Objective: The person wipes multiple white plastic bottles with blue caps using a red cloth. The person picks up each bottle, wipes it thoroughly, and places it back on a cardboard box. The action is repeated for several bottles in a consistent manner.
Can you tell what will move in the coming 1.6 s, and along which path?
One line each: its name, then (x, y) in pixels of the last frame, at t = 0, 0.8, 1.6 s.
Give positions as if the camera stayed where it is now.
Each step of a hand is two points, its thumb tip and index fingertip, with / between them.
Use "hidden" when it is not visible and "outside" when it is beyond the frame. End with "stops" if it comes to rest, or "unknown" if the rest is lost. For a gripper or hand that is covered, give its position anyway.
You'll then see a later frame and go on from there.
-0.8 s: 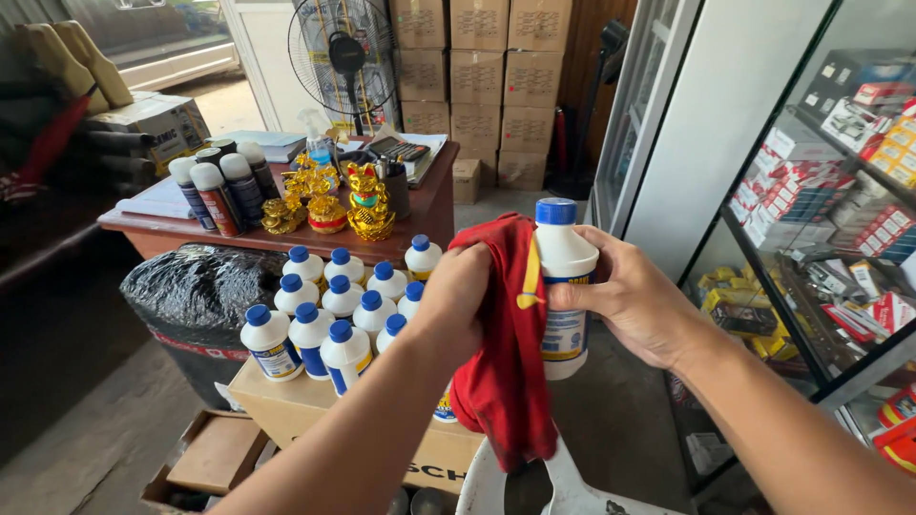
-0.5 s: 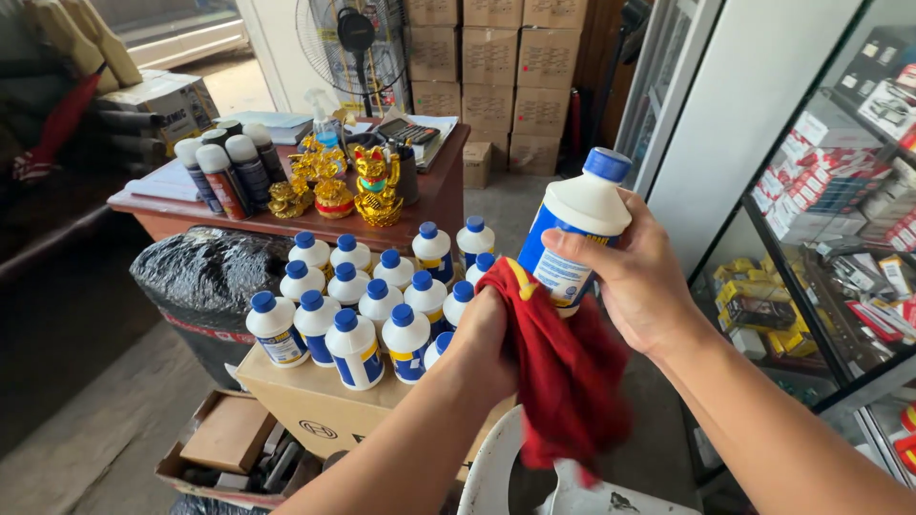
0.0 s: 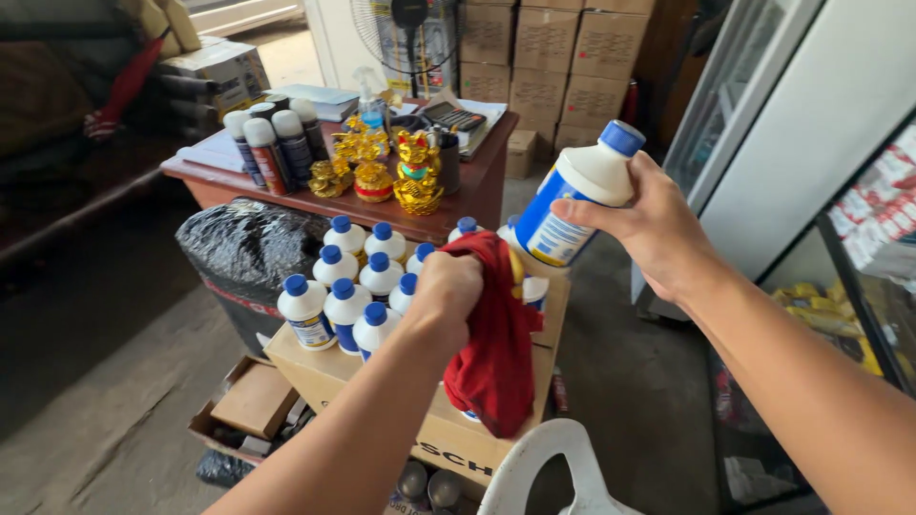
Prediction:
red cloth: (494, 336) (398, 310) (383, 316)
white plastic bottle with blue cap: (575, 200) (454, 253) (454, 266)
left hand: (481, 259)/(503, 254) (374, 261)/(391, 260) (359, 270)/(373, 273)
right hand: (565, 210)/(581, 170) (483, 277)/(477, 235) (464, 235)/(473, 217)

